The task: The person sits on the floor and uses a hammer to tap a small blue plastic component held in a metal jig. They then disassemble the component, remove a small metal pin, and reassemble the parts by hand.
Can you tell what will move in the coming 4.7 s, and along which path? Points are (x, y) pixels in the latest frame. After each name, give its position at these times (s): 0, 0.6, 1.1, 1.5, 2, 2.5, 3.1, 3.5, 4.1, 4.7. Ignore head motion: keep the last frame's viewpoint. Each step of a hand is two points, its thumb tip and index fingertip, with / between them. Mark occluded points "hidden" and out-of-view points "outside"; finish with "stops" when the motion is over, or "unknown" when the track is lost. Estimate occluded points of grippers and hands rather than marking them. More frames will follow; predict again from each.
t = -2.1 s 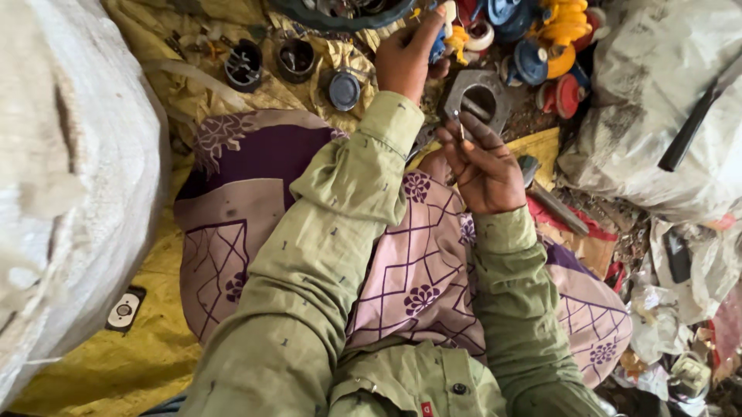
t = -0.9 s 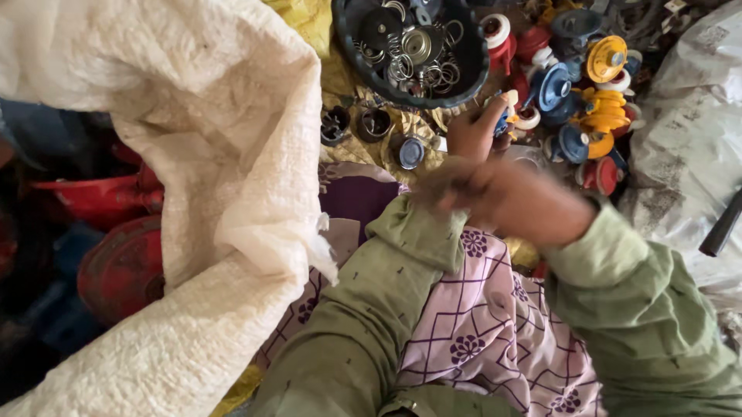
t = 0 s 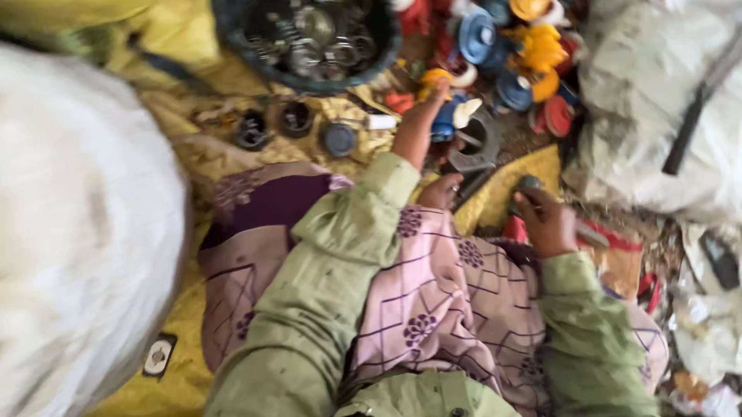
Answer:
blue regulator body with white knob: (450, 117) (485, 168) (491, 173) (499, 186) (502, 197) (504, 196) (496, 188) (499, 197) (499, 199) (485, 179)
left hand: (437, 88)/(456, 121) (501, 206)/(494, 147) (507, 213)/(496, 161) (500, 216)/(511, 163) (494, 220)/(511, 174) (498, 220)/(515, 173) (514, 226)/(501, 178) (504, 230)/(518, 174) (505, 236)/(515, 176) (498, 195)/(485, 182)
right hand: (511, 194)/(516, 185) (505, 177)/(499, 174) (508, 189)/(520, 184) (528, 183)/(493, 199) (521, 184)/(509, 213) (521, 184)/(502, 208) (526, 190)/(507, 202) (522, 184)/(513, 205) (517, 199)/(508, 212) (506, 187)/(500, 199)

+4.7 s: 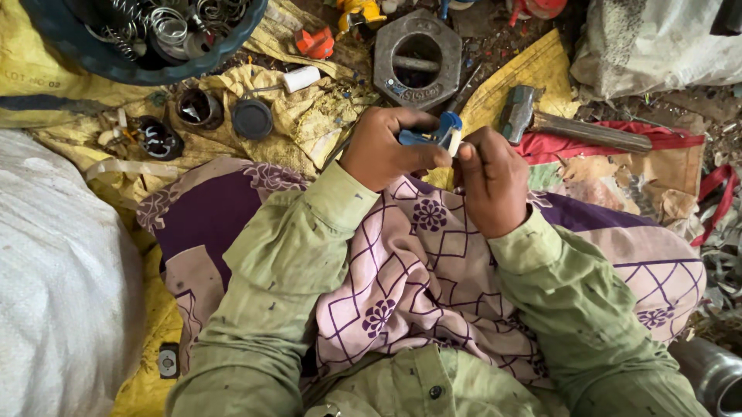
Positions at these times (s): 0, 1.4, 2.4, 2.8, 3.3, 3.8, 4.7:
blue regulator body with white knob: (436, 134) (418, 139) (422, 134) (422, 147) (441, 127) (449, 137) (451, 135)
left hand: (450, 159)/(443, 133) (414, 155)/(416, 117) (400, 117)/(412, 119) (434, 119)/(436, 109) (454, 172)/(445, 99) (441, 156)/(462, 109) (441, 156)/(460, 108)
right hand: (465, 141)/(464, 154) (451, 146)/(436, 142) (442, 151)/(454, 145) (458, 134)/(457, 131) (485, 116)/(476, 114) stops

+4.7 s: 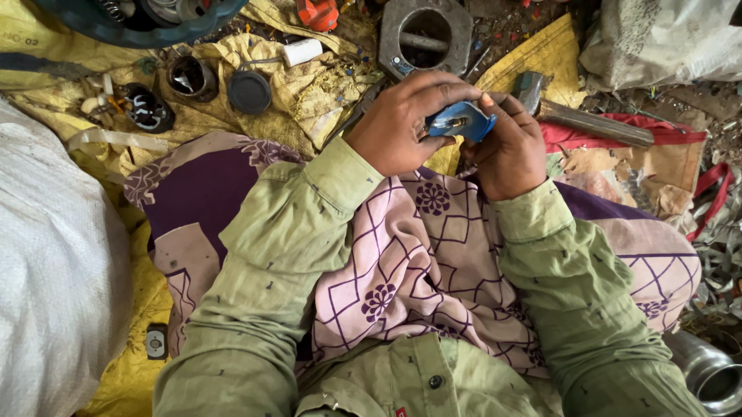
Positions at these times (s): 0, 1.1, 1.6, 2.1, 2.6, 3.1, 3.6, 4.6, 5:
blue regulator body with white knob: (461, 120) (459, 119) (454, 106) (447, 88) (450, 90) (452, 100) (452, 99) (453, 101) (458, 107)
left hand: (450, 142)/(475, 91) (452, 152)/(465, 92) (458, 148)/(456, 83) (451, 124)/(449, 76) (451, 127)/(455, 77) (459, 142)/(457, 78) (458, 138)/(458, 68) (457, 139)/(458, 64) (457, 149)/(465, 70)
right hand: (494, 100)/(484, 97) (493, 99)/(487, 102) (492, 103)/(488, 91) (496, 99)/(478, 97) (486, 102)/(478, 110) (488, 104)/(474, 89) (480, 112)/(492, 91) (486, 107)/(486, 90) (484, 119)/(481, 89)

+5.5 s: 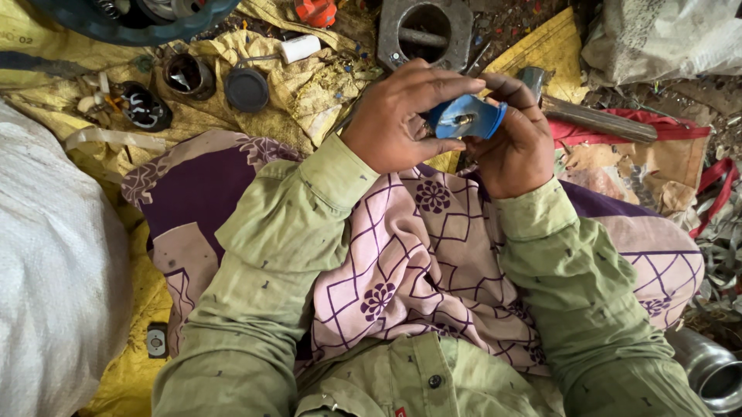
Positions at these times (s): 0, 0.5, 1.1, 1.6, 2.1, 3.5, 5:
blue regulator body with white knob: (467, 118) (466, 110) (447, 89) (448, 88) (448, 84) (451, 85) (369, 30)
left hand: (459, 152)/(478, 81) (458, 146)/(476, 74) (463, 131)/(451, 50) (461, 135)/(450, 51) (448, 116)/(447, 50) (448, 117)/(449, 48) (393, 58)/(361, 28)
right hand: (502, 105)/(494, 78) (506, 95)/(493, 82) (489, 105)/(522, 58) (483, 127)/(464, 94) (478, 115)/(487, 84) (470, 120)/(483, 110) (545, 122)/(559, 99)

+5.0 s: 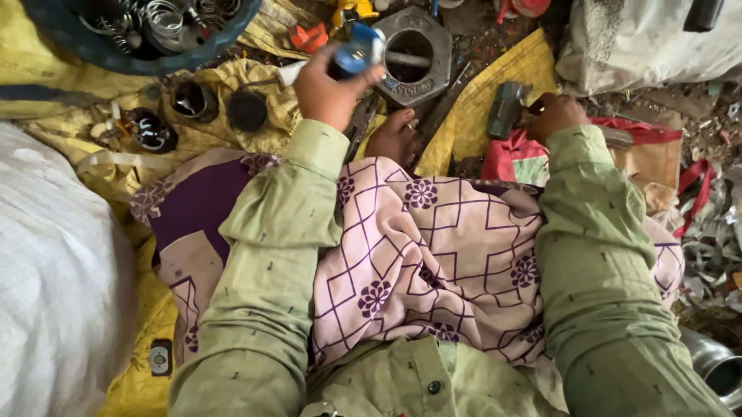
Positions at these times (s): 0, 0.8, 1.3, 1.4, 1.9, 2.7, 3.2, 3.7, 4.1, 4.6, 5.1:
blue regulator body with white knob: (358, 51) (330, 35) (331, 37) (332, 37) (334, 37) (333, 39) (342, 37) (347, 39) (349, 38) stops
small metal pin: hidden hidden hidden hidden hidden hidden (398, 76) (390, 100) (392, 102) (395, 105) (388, 107)
left hand: (381, 72)/(351, 50) (341, 44)/(338, 42) (342, 45)/(340, 42) (343, 44)/(341, 44) (344, 44)/(342, 41) (344, 46)/(342, 49) (349, 47)/(346, 43) (354, 49)/(351, 47) (356, 48)/(353, 47) (358, 49)/(356, 50) (360, 50)/(359, 50)
right hand: (526, 128)/(536, 107) (378, 136)/(371, 88) (377, 124)/(374, 72) (378, 122)/(372, 75) (381, 107)/(374, 73) (387, 101)/(390, 87) (414, 77)/(401, 62) (401, 112)/(395, 85) (401, 114)/(398, 89) (405, 114)/(398, 96) (404, 110)/(389, 94)

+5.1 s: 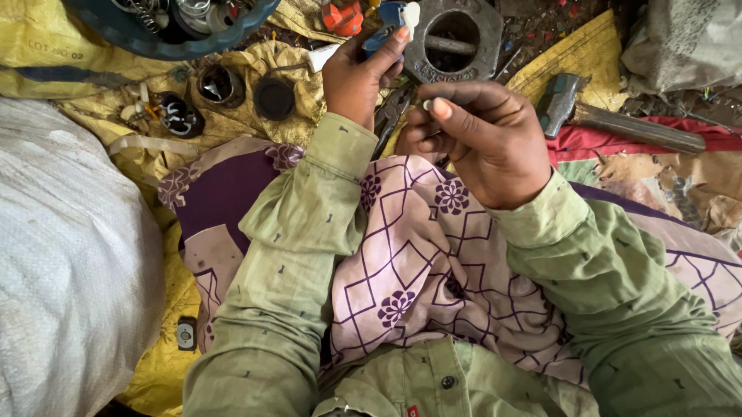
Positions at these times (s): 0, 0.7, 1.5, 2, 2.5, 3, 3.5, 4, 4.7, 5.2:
blue regulator body with white knob: (392, 24) (391, 25) (397, 29) (379, 32) (376, 32) (376, 32) (377, 32) (376, 31) (376, 31) (386, 25)
small metal pin: (428, 104) (428, 104) (439, 95) (450, 63) (454, 64) (446, 77) (434, 72) (436, 73) (481, 44) hidden
left hand: (399, 35)/(397, 35) (399, 35)/(396, 29) (390, 31)/(398, 35) (351, 18)/(396, 37) (350, 17)/(393, 36) (348, 17)/(391, 34) (349, 16)/(390, 34) (349, 18)/(391, 34) (353, 17)/(392, 34) (400, 45)/(397, 48)
right hand: (446, 108)/(431, 89) (442, 117)/(434, 88) (456, 102)/(443, 90) (461, 68)/(465, 64) (464, 69)/(460, 53) (461, 76)/(443, 71) (452, 77)/(431, 63) (452, 80)/(435, 68) (489, 56)/(486, 43) (624, 67)/(638, 60)

